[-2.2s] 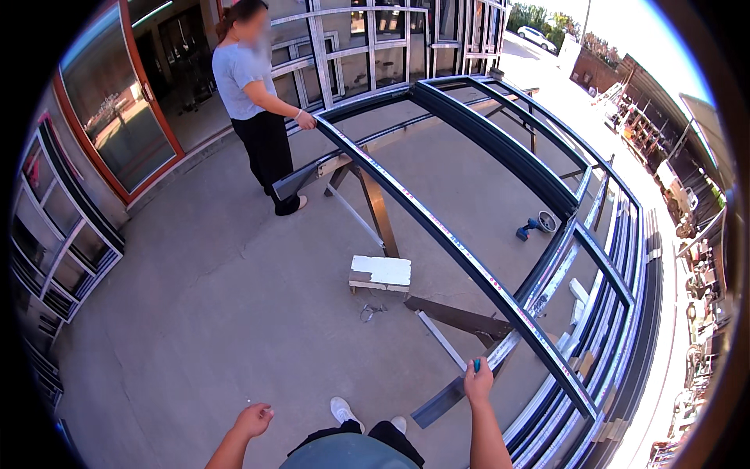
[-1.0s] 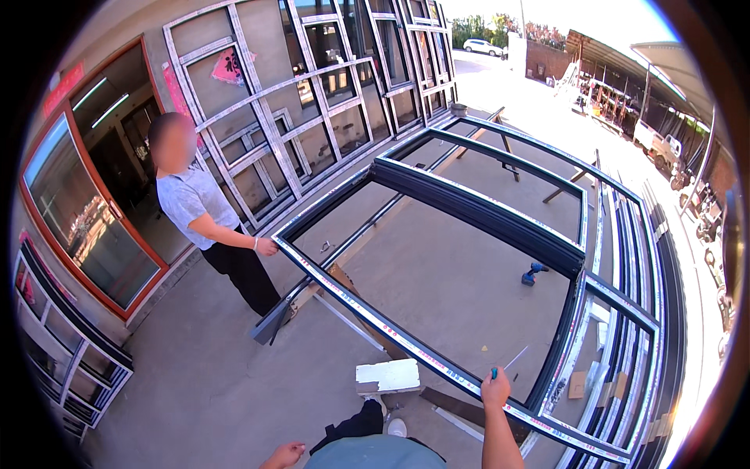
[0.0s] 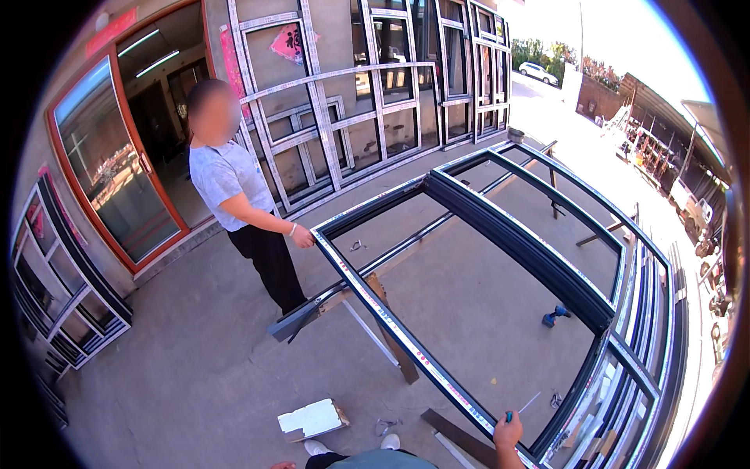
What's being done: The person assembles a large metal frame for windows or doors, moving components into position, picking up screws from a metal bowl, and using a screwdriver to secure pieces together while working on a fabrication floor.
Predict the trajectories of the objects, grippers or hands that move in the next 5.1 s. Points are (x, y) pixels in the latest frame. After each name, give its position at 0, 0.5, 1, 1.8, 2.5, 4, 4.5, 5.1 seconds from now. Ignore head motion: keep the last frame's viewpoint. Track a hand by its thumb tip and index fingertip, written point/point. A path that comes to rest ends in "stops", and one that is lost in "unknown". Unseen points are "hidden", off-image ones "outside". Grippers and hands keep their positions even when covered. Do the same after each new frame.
teal-handled screwdriver: (517, 412) (519, 406) (497, 394) (488, 376) (480, 360) (505, 402) (523, 422) (528, 400)
left hand: (293, 466)/(294, 466) (281, 467)/(283, 468) outside (310, 447)/(312, 446) (308, 380)/(306, 381) (561, 358)/(556, 367) unknown
right hand: (506, 417)/(509, 414) (503, 412)/(508, 411) (482, 403)/(488, 397) (489, 407)/(494, 400) (458, 388)/(461, 390) (485, 409)/(491, 404) (501, 434)/(509, 428) (505, 408)/(509, 403)

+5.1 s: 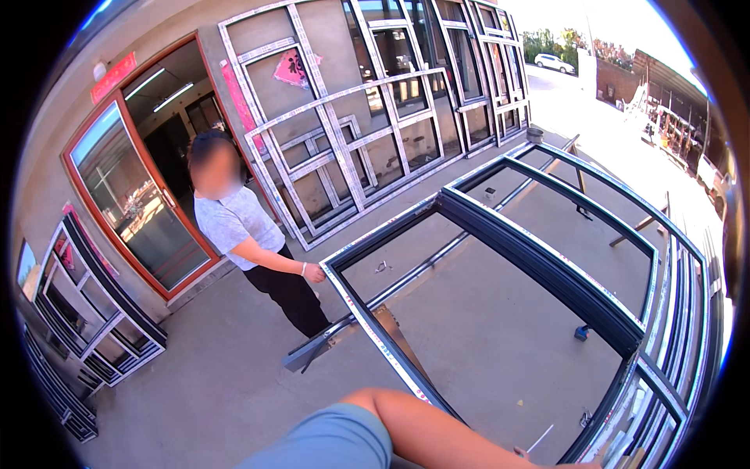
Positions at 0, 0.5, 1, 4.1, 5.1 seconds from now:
teal-handled screwdriver: (534, 444) (497, 438) hidden (515, 399) (515, 402)
left hand: outside (354, 428)/(347, 431) (352, 417)/(350, 415) unknown
right hand: (509, 451)/(514, 446) (483, 442)/(484, 443) (413, 427)/(423, 427) (509, 401)/(511, 401) (508, 404)/(511, 402)

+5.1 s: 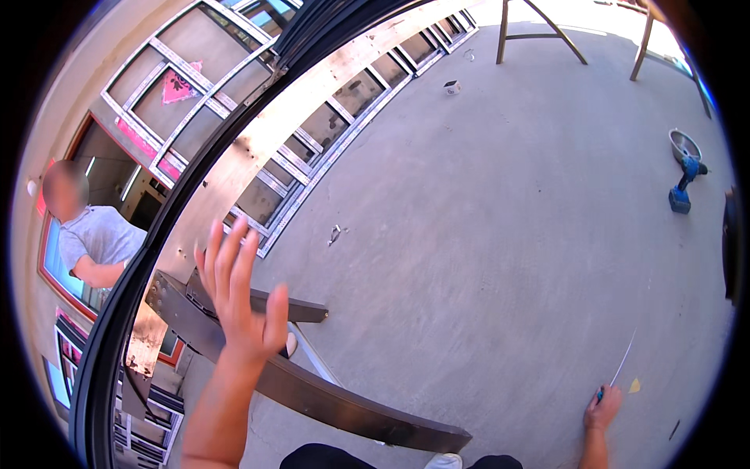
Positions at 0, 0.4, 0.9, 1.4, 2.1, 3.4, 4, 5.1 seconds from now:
left hand: (268, 281)/(241, 233) (270, 122)/(234, 140) (271, 128)/(229, 137) (271, 130)/(230, 143) (270, 145)/(243, 157) (343, 209)/(342, 215) (398, 299)/(396, 326) unknown
right hand: (598, 392)/(602, 387) (587, 398)/(598, 393) (580, 403)/(585, 401) (581, 402)/(586, 396) (594, 409)/(609, 388) unknown

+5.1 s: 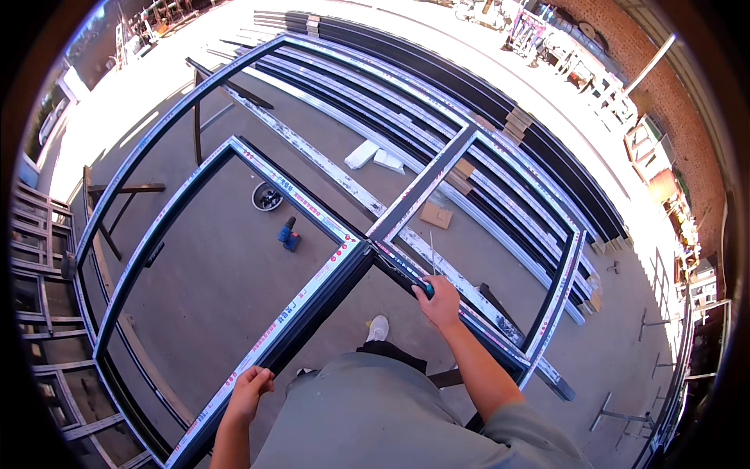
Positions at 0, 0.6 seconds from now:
left hand: (267, 370)/(270, 377) (244, 220)/(244, 232)

